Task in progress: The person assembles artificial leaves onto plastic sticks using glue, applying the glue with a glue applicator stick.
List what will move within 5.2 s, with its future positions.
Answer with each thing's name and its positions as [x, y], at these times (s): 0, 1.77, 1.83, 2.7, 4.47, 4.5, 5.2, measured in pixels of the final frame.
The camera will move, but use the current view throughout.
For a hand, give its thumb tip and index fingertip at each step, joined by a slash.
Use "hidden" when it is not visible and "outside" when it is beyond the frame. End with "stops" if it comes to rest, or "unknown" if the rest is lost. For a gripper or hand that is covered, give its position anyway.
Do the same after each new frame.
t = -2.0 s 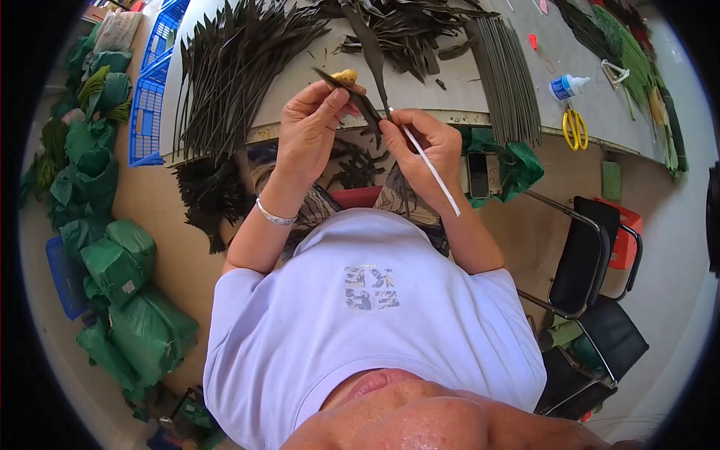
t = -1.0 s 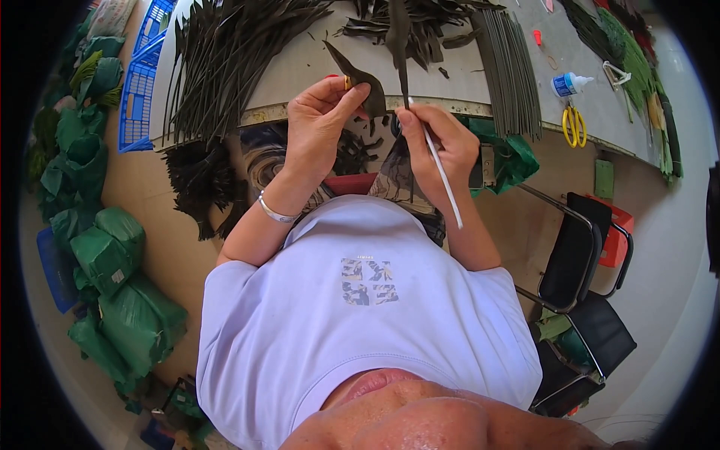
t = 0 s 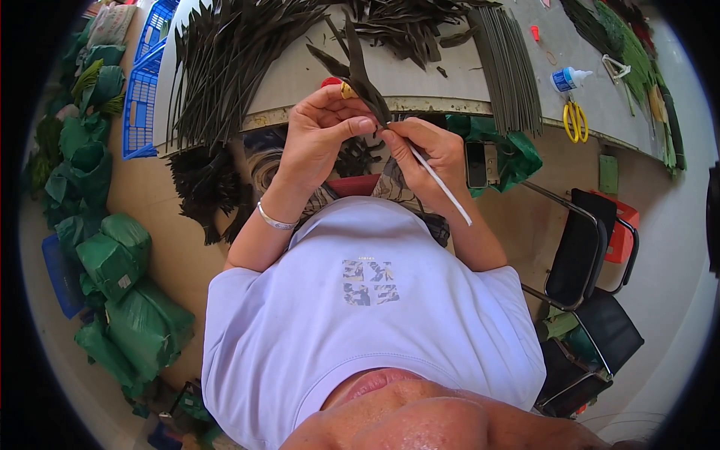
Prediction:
white glue applicator stick: [436, 178] [428, 177] [411, 172] [422, 145] [495, 62] [495, 59] [450, 162]
dark green stem with leaf tip: [385, 126] [367, 124] [368, 124] [243, 86] hidden hidden hidden
dark green artificial leaf: [347, 77] [319, 68] [317, 67] [216, 40] hidden hidden hidden
left hand: [366, 121]/[363, 93] [358, 116]/[367, 112] [357, 116]/[366, 111] [244, 85]/[241, 73] [350, 82]/[359, 63] [349, 84]/[360, 64] [353, 94]/[360, 76]
right hand: [387, 135]/[389, 133] [388, 150]/[393, 140] [378, 145]/[389, 131] [392, 114]/[388, 105] [494, 64]/[498, 64] [492, 61]/[497, 63] [413, 141]/[418, 139]

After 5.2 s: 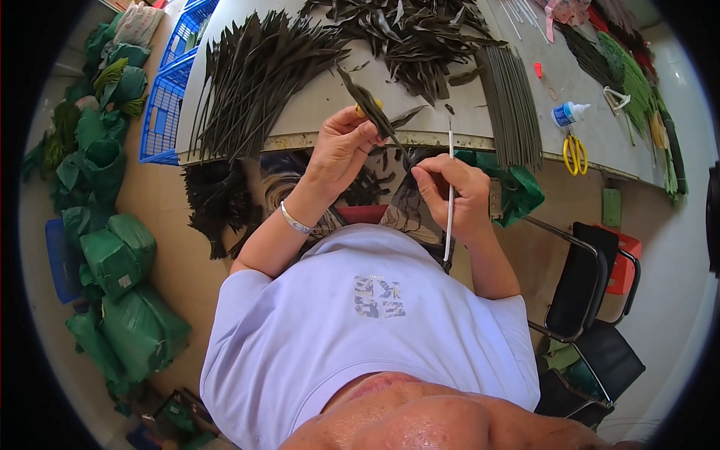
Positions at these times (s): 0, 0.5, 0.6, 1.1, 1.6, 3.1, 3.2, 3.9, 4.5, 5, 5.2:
white glue applicator stick: [451, 191] [438, 191] [438, 191] [422, 192] [414, 133] [393, 194] [394, 195] [464, 191] [430, 181] [422, 206] [422, 205]
dark green artificial leaf: [366, 102] [371, 112] [371, 112] [349, 117] [300, 120] [312, 125] [312, 125] [448, 84] [385, 79] [356, 91] [358, 91]
dark green artificial leaf: [406, 117] [406, 117] [406, 117] [406, 117] [406, 117] [406, 117] [406, 117] [402, 116] [377, 117] [369, 119] [370, 118]
dark green plastic stem: [405, 154] [403, 167] [403, 167] [383, 166] [346, 170] [364, 161] [365, 162] [444, 140] [400, 138] [393, 159] [394, 159]
left hand: [367, 126]/[374, 109] [381, 142]/[383, 124] [379, 142]/[383, 124] [364, 149]/[370, 145] [318, 144]/[322, 147] [341, 147]/[346, 144] [342, 148]/[346, 143] [383, 122]/[391, 103] [378, 146]/[386, 133] [366, 132]/[376, 127] [365, 136]/[373, 130]
right hand: [419, 172]/[424, 170] [408, 175]/[413, 175] [408, 172]/[414, 172] [388, 174]/[391, 172] [395, 100]/[368, 130] [369, 170]/[373, 160] [371, 170]/[374, 161] [437, 152]/[442, 151] [398, 146]/[402, 142] [396, 169]/[404, 164] [396, 171]/[402, 164]

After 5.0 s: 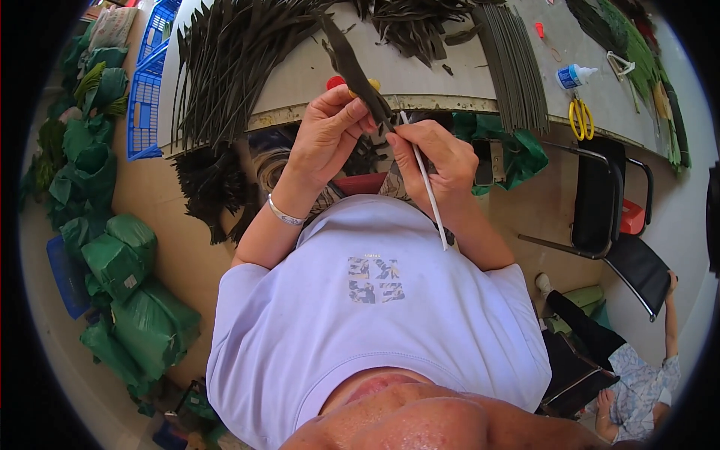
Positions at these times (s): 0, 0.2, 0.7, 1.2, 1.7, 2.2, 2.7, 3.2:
white glue applicator stick: [425, 178] [426, 176] [426, 174] [397, 168] [402, 101] [422, 138] [394, 160] [397, 167]
dark green artificial leaf: [343, 55] [346, 55] [342, 71] [322, 69] [284, 74] [288, 74] stops
dark green artificial leaf: [360, 85] [361, 84] [359, 89] [337, 88] [293, 85] [304, 90] [306, 88] [311, 85]
dark green plastic stem: [390, 127] [391, 127] [392, 127] [369, 127] [341, 136] [361, 147] [360, 129] [361, 127]
left hand: [357, 99]/[369, 93] [357, 104]/[366, 96] [360, 109]/[370, 90] [351, 116]/[357, 110] [310, 107]/[314, 109] [323, 116]/[330, 115] [331, 111]/[337, 107] [346, 123]/[346, 101]
right hand: [394, 138]/[403, 132] [394, 140]/[401, 132] [397, 137]/[401, 131] [373, 135]/[375, 130] [364, 72]/[353, 97] [393, 107]/[369, 135] [359, 138]/[369, 125] [366, 137]/[366, 132]

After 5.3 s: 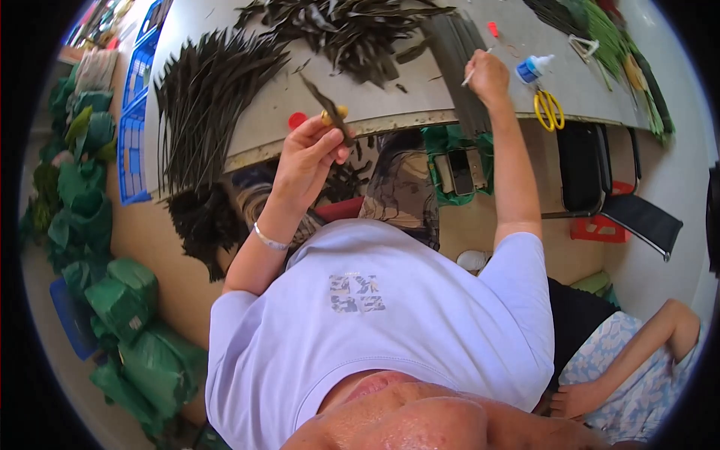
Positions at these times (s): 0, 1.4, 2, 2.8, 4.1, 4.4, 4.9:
white glue applicator stick: [474, 70] [423, 201] [416, 193] [409, 184] [407, 201] stops
dark green artificial leaf: [326, 105] [306, 123] [326, 139] [358, 113] [347, 121] stops
dark green plastic stem: hidden [362, 167] [374, 182] [388, 167] [387, 174] [383, 176] [381, 176]
left hand: [332, 133]/[339, 115] [320, 144]/[325, 117] [347, 162]/[349, 143] [364, 132]/[369, 122] [364, 157]/[374, 152] [365, 160]/[373, 156] [361, 159]/[366, 157]
right hand: [473, 62]/[477, 64] [386, 190]/[389, 183] unknown

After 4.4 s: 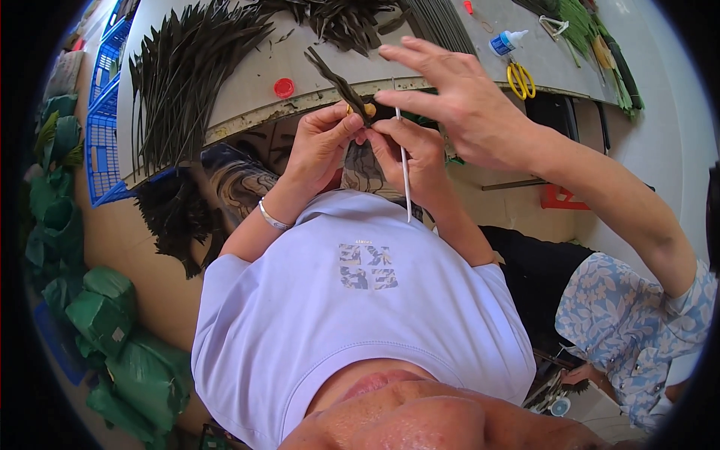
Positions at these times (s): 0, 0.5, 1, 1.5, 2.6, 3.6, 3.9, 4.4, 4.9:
white glue applicator stick: [404, 157] [400, 156] [408, 114] [402, 111] [346, 91] [338, 146] [345, 147] [442, 132] [414, 106]
dark green artificial leaf: [339, 83] [336, 81] [335, 79] [332, 86] [240, 107] [246, 92] [241, 95] [402, 22] [380, 10]
dark green plastic stem: [376, 133] [374, 133] [379, 150] [372, 161] [311, 158] [307, 132] [309, 124] [412, 88] [386, 70]
left hand: [356, 119]/[364, 115] [353, 117]/[358, 116] [355, 115]/[360, 118] [344, 120]/[352, 122] [257, 125]/[267, 120] [271, 114]/[282, 111] [277, 112]/[282, 110] [324, 53]/[335, 42] [337, 89]/[346, 72]
right hand: [373, 132]/[375, 127] [371, 133]/[376, 128] [367, 98]/[372, 98] [357, 104]/[362, 104] [310, 75]/[308, 100] [307, 133]/[312, 120] [318, 128]/[316, 118] [412, 99]/[412, 102] [381, 81]/[383, 74]

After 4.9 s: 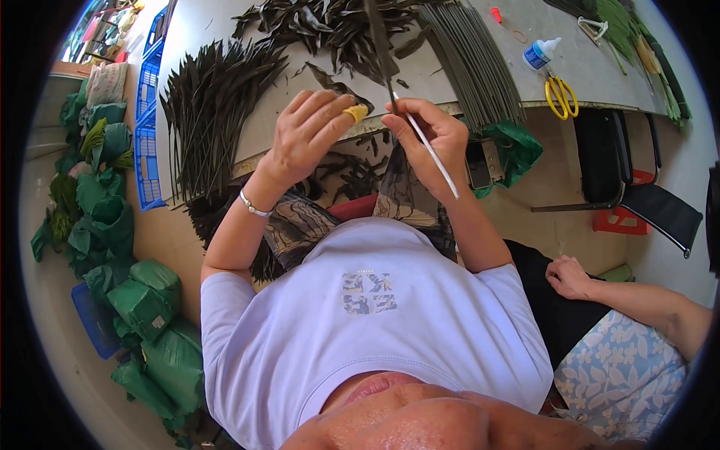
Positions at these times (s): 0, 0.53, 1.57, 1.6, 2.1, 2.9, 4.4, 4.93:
white glue applicator stick: [428, 144] [398, 166] [404, 187] [404, 185] [370, 199] [365, 140] [375, 167] [352, 77]
dark green artificial leaf: [380, 39] [317, 67] [314, 90] [315, 89] [290, 109] [238, 132] [166, 114] hidden
dark green plastic stem: [395, 106] [355, 126] [365, 151] [364, 150] [344, 161] [321, 186] [211, 183] hidden
dark green artificial leaf: [335, 88] [316, 125] [323, 112] [316, 110] [294, 128] [254, 140] [163, 118] hidden
left hand: [345, 131]/[350, 113] [331, 143]/[337, 129] [325, 135]/[335, 128] [326, 138]/[334, 129] [329, 154]/[330, 150] [277, 158]/[283, 160] [202, 137]/[203, 134] [199, 101]/[189, 102]
right hand: [389, 119]/[394, 109] [358, 139]/[362, 134] [369, 157]/[371, 154] [370, 156]/[371, 153] [348, 172]/[345, 162] [332, 119]/[324, 145] [349, 147]/[347, 141] [353, 66]/[345, 62]

